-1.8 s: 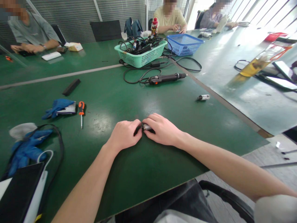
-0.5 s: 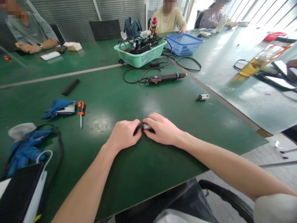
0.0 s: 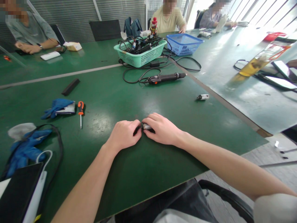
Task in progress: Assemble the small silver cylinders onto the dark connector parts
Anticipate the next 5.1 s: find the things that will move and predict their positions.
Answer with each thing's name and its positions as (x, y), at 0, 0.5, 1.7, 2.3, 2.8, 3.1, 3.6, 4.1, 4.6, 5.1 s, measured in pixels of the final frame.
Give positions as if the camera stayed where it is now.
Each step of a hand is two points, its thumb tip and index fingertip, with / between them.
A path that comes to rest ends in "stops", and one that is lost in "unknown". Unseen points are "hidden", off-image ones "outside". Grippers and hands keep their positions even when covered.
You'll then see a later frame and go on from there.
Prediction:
silver cylinder with brass end: (147, 127) (147, 127) hidden hidden hidden hidden (137, 112) (140, 112) stops
silver cylinder with black tip: (203, 97) (203, 97) hidden hidden hidden hidden (132, 119) (143, 123) stops
dark connector part: (138, 128) (138, 128) (137, 128) (136, 127) (133, 128) (128, 125) (129, 120) (130, 122) (132, 124) (134, 126)
left hand: (139, 129)/(138, 129) (139, 129)/(138, 130) (142, 128)/(138, 128) (141, 128)/(138, 128) (135, 128)/(134, 128) (127, 124)/(128, 124) (129, 122)/(129, 113) (131, 121)/(134, 112) (131, 121)/(134, 111) (136, 126)/(137, 122)
right hand: (146, 130)/(142, 126) (145, 130)/(143, 126) (169, 97)/(162, 97) (194, 96)/(189, 93) (154, 112)/(147, 110) (131, 122)/(126, 120) (143, 124)/(138, 116) (146, 127)/(140, 124) (145, 131)/(139, 126) (145, 128)/(143, 125)

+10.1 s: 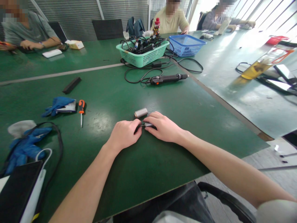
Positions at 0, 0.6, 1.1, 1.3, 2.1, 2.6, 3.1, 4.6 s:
silver cylinder with brass end: (141, 113) (141, 113) (141, 113) (141, 113) (141, 113) (141, 113) (141, 117) (145, 124)
silver cylinder with black tip: (148, 125) (148, 125) (149, 125) (149, 125) (184, 108) (203, 99) stops
dark connector part: (138, 128) (138, 128) (138, 128) (138, 128) (138, 128) (137, 128) (132, 126) (135, 126)
left hand: (140, 128)/(138, 127) (140, 128)/(138, 127) (140, 128)/(138, 129) (141, 127)/(138, 128) (142, 128)/(139, 128) (140, 127)/(138, 127) (133, 126)/(132, 124) (138, 127)/(136, 125)
right hand: (147, 128)/(144, 124) (147, 128)/(143, 123) (147, 128)/(143, 123) (148, 129)/(143, 123) (202, 102)/(195, 99) (199, 102)/(191, 92) (138, 120)/(134, 118) (144, 129)/(139, 123)

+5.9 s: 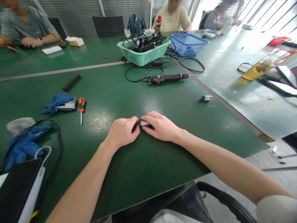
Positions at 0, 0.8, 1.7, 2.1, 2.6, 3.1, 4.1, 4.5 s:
silver cylinder with brass end: (145, 123) (145, 123) (146, 123) (146, 123) hidden hidden hidden (141, 114)
silver cylinder with black tip: (207, 98) (207, 98) (207, 98) (207, 98) (207, 98) hidden hidden (142, 121)
left hand: (138, 126)/(137, 125) (138, 126)/(136, 126) (137, 126)/(136, 125) (138, 125)/(137, 125) (142, 125)/(138, 123) (142, 124)/(138, 124) (131, 123)/(131, 122) (132, 121)/(134, 117)
right hand: (144, 128)/(140, 122) (144, 127)/(140, 122) (145, 127)/(141, 121) (146, 127)/(140, 120) (158, 113)/(149, 112) (197, 94)/(192, 91) (136, 123)/(129, 118) (147, 124)/(142, 117)

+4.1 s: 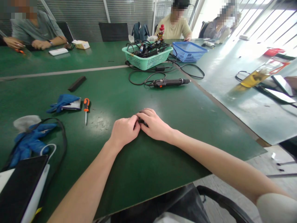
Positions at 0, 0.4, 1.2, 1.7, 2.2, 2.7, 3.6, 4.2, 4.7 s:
silver cylinder with black tip: hidden (150, 120) (152, 126) (153, 126) (155, 124) stops
dark connector part: (136, 124) (138, 122) hidden hidden (140, 126) (142, 128) stops
left hand: (137, 123)/(137, 123) (138, 121)/(139, 118) (140, 123)/(143, 115) (140, 122)/(143, 114) (141, 126)/(144, 120) (144, 129)/(142, 129) stops
right hand: (142, 123)/(135, 118) (152, 125)/(148, 117) (152, 131)/(148, 129) (150, 132)/(146, 127) (151, 129)/(149, 125) stops

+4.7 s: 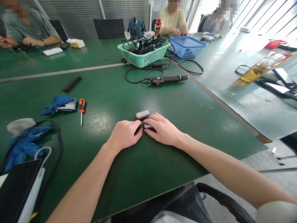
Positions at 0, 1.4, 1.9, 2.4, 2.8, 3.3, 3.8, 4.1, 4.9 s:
silver cylinder with black tip: (148, 126) (148, 126) (148, 126) (148, 126) (148, 126) (179, 114) (200, 105) (209, 102) (211, 101)
right hand: (146, 130)/(142, 125) (147, 129)/(142, 124) (147, 129)/(143, 124) (147, 129)/(144, 125) (147, 129)/(143, 125) (149, 130)/(142, 127) (180, 112)/(169, 110) (209, 103)/(204, 101) (148, 119)/(142, 108)

